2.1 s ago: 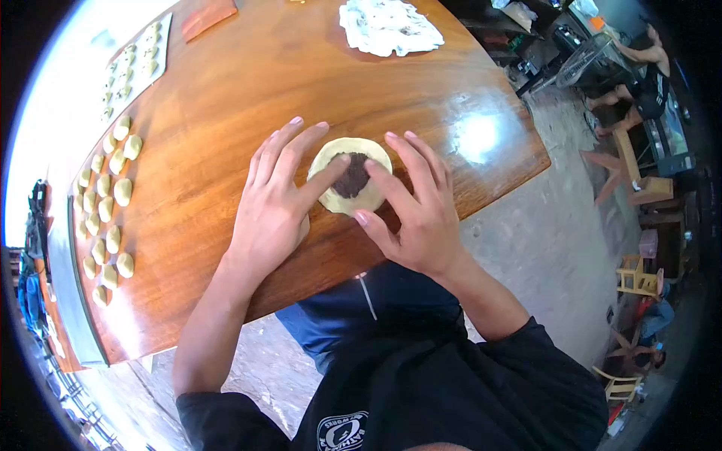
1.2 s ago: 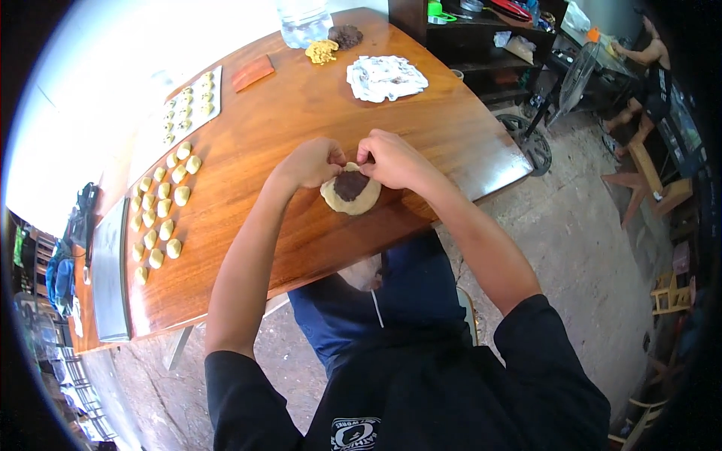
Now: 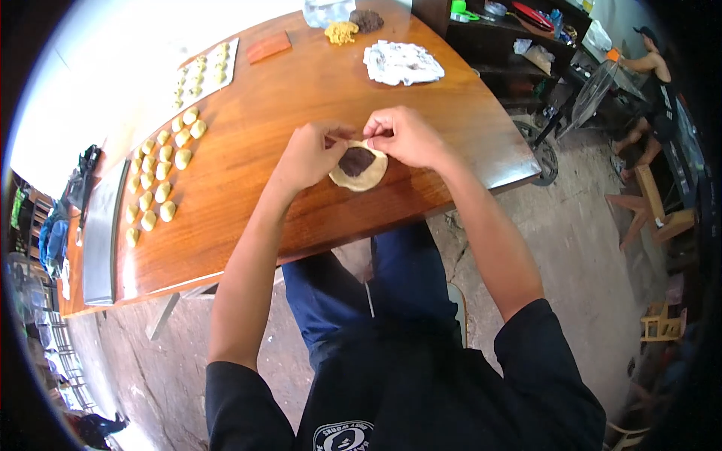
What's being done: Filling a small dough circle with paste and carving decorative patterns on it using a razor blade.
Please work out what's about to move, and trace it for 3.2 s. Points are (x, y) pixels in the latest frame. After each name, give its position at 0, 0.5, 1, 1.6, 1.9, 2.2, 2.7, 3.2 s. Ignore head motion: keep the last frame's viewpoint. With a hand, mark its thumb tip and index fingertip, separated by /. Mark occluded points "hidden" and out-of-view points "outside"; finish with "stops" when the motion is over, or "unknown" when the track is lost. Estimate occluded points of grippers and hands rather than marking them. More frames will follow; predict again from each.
left hand: (346, 142)/(349, 134) (345, 148)/(351, 137) (351, 157)/(357, 143) (353, 153)/(355, 142) (355, 160)/(357, 144) (355, 166)/(354, 150) (334, 170)/(331, 157) (344, 160)/(344, 153)
right hand: (368, 142)/(370, 138) (373, 144)/(368, 135) (372, 154)/(362, 140) (379, 172)/(385, 165) (370, 155)/(371, 152) (365, 159)/(368, 143) (360, 155)/(356, 149) (361, 155)/(359, 141)

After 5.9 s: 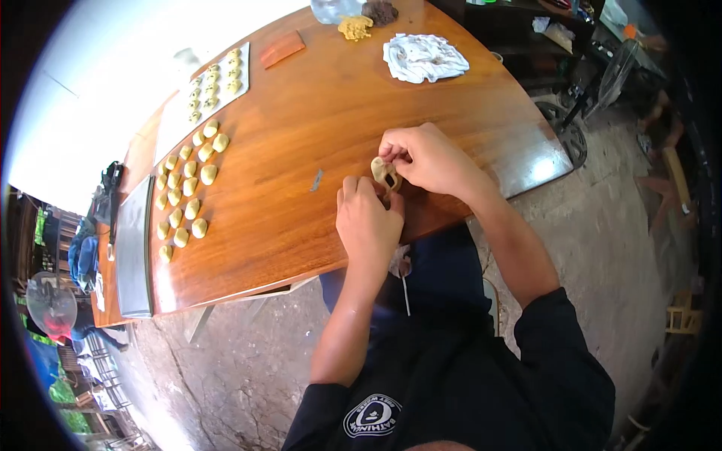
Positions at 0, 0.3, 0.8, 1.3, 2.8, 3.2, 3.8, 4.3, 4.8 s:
left hand: (388, 190)/(374, 193) (372, 173)/(366, 174) (376, 161)/(372, 152) (377, 160)/(375, 154) (381, 164)/(383, 152) (380, 167)/(388, 157) (384, 166)/(381, 155) (377, 163)/(376, 159) (392, 165)/(385, 161)
right hand: (392, 161)/(386, 154) (387, 159)/(383, 151) (390, 161)/(385, 153) (398, 153)/(400, 147) (394, 163)/(396, 159) (397, 163)/(402, 159) (398, 159)/(399, 154) (400, 156)/(405, 156) (405, 152)/(400, 150)

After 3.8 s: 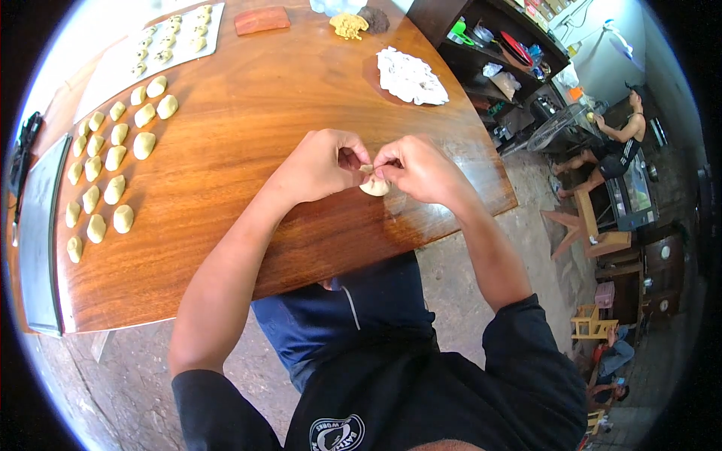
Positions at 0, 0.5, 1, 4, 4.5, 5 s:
pale dough round with dark paste filling: (375, 182) (374, 180) (383, 177) (418, 170) stops
left hand: (361, 177)/(360, 165) (353, 172)/(351, 168) (369, 178)/(362, 172) (164, 52)/(186, 66) unknown
right hand: (377, 173)/(376, 168) (379, 170)/(382, 171) (392, 169)/(384, 165) (401, 178)/(399, 175) (393, 184)/(391, 178) (386, 174)/(385, 169)

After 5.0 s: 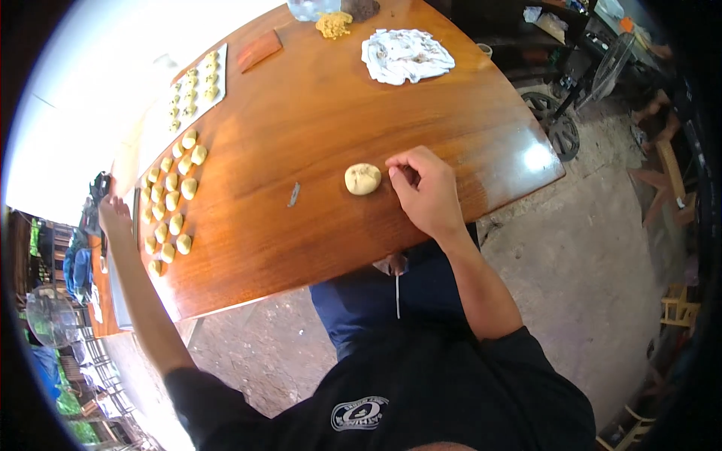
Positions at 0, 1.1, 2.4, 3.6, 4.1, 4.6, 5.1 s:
pale dough round with dark paste filling: (362, 178) (391, 171) (383, 176) (396, 173) stops
left hand: (144, 162)/(150, 155) (382, 172)/(378, 167) (377, 171)/(376, 164) (345, 115)/(346, 112) (352, 117)/(353, 113) (356, 121)/(357, 114) (365, 145)/(368, 141)
right hand: (410, 166)/(408, 161) (408, 182)/(395, 168) (393, 172)/(397, 171) (402, 159)/(409, 163) (407, 157)/(409, 157) (410, 165)/(418, 165) (411, 160)/(414, 158)

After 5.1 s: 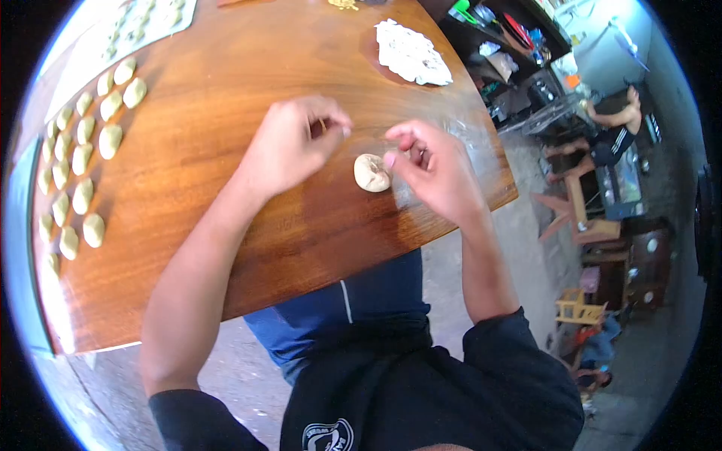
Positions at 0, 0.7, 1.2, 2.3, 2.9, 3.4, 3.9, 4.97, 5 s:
pale dough round with dark paste filling: (372, 173) (363, 181) (361, 178) (346, 170) (346, 183) (354, 173) (354, 173) (366, 182) (367, 182)
left hand: (339, 130)/(342, 126) (334, 184)/(358, 178) (327, 161)/(355, 153) (347, 161)/(331, 153) (359, 194)/(352, 166) (356, 181)/(379, 150) (347, 166)/(356, 147) (347, 187)/(350, 160) (346, 186)/(347, 163)
right hand: (394, 158)/(394, 156) (399, 202)/(382, 180) (379, 220)/(368, 209) (484, 190)/(486, 179) (445, 174)/(443, 166) (441, 176)/(441, 168) (416, 179)/(414, 166) (388, 190)/(391, 144) (389, 190)/(392, 144)

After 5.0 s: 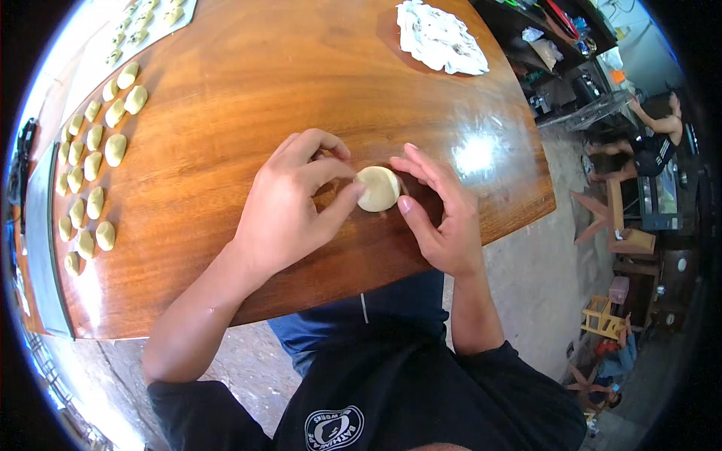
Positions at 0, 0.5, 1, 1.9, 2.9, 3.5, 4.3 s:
left hand: (352, 194)/(353, 168) (349, 176)/(346, 168) (348, 182)/(347, 154) (350, 190)/(367, 144) (334, 153)/(331, 134) (354, 212)/(363, 162) (355, 226)/(360, 169)
right hand: (402, 198)/(407, 146) (411, 191)/(408, 149) (419, 190)/(401, 152) (396, 202)/(386, 166) (370, 230)/(377, 162) (385, 214)/(384, 170) (394, 212)/(407, 155)

